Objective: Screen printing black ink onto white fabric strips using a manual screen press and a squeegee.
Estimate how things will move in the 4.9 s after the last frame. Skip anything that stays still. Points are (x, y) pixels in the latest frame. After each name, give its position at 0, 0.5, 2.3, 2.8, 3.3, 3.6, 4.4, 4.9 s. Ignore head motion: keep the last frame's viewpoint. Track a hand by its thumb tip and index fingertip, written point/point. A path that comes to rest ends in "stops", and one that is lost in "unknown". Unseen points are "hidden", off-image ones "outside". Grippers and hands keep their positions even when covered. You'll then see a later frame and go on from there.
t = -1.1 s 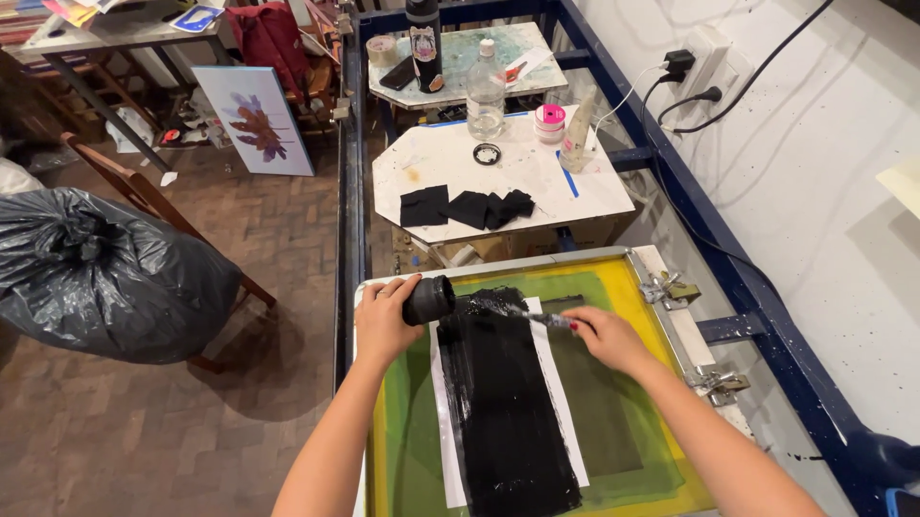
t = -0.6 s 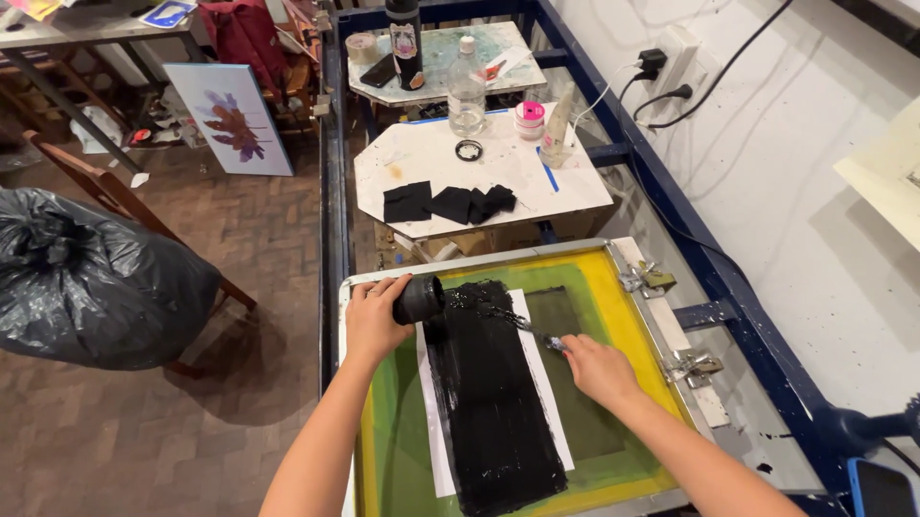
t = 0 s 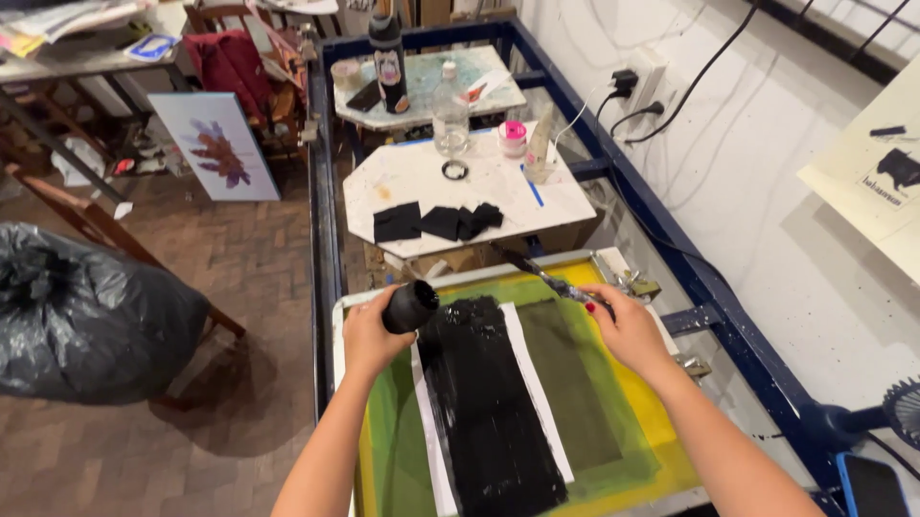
black ink jar: (410, 306) (410, 180) (409, 171) stops
ink-stained palette knife: (553, 281) (491, 195) (480, 184) stops
metal-handled squeegee: hidden hidden outside outside (789, 513) (536, 318) (450, 294) (461, 345)
left hand: (411, 337)/(396, 286) (428, 204)/(393, 173) unknown
right hand: (591, 310)/(581, 290) (510, 210)/(509, 203) outside outside (803, 510)/(788, 502) (551, 352)/(562, 296) (453, 309)/(458, 284) (464, 362)/(471, 339)

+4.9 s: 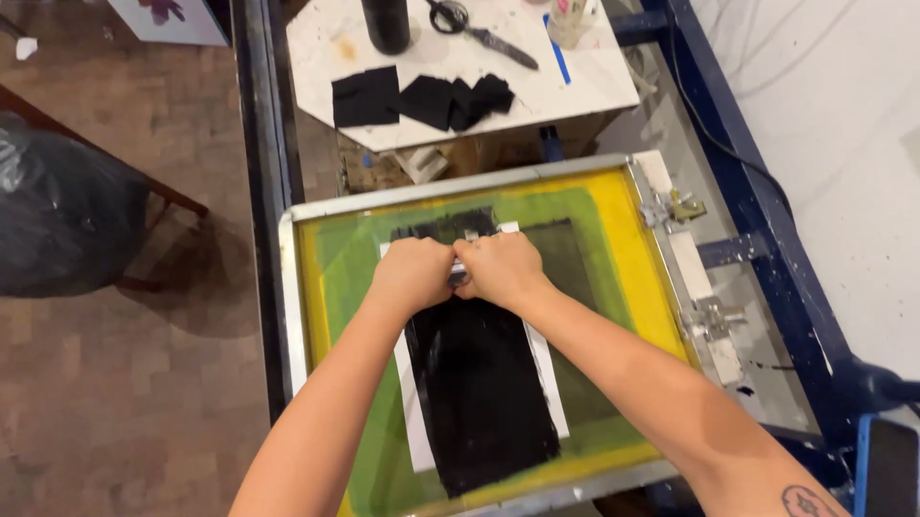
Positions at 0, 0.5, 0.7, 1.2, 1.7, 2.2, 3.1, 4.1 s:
metal-handled squeegee: (459, 273) (488, 406) (492, 427) (460, 263) (456, 248) (496, 401) (519, 480) (511, 389)
aluminium-framed yellow-green printing screen: (492, 342) (492, 342) (492, 342) (492, 342) (492, 342) (492, 342) (519, 387) (507, 350)
left hand: (444, 292)/(440, 274) (467, 415)/(467, 403) (469, 432)/(469, 425) (441, 274)/(439, 258) (446, 263)/(444, 241) (473, 408)/(472, 395) outside outside
right hand: (460, 290)/(471, 261) (490, 419)/(495, 381) (494, 437)/(498, 398) (463, 283)/(465, 242) (457, 262)/(463, 231) (498, 415)/(505, 381) (522, 449)/(485, 429) (497, 393)/(514, 364)

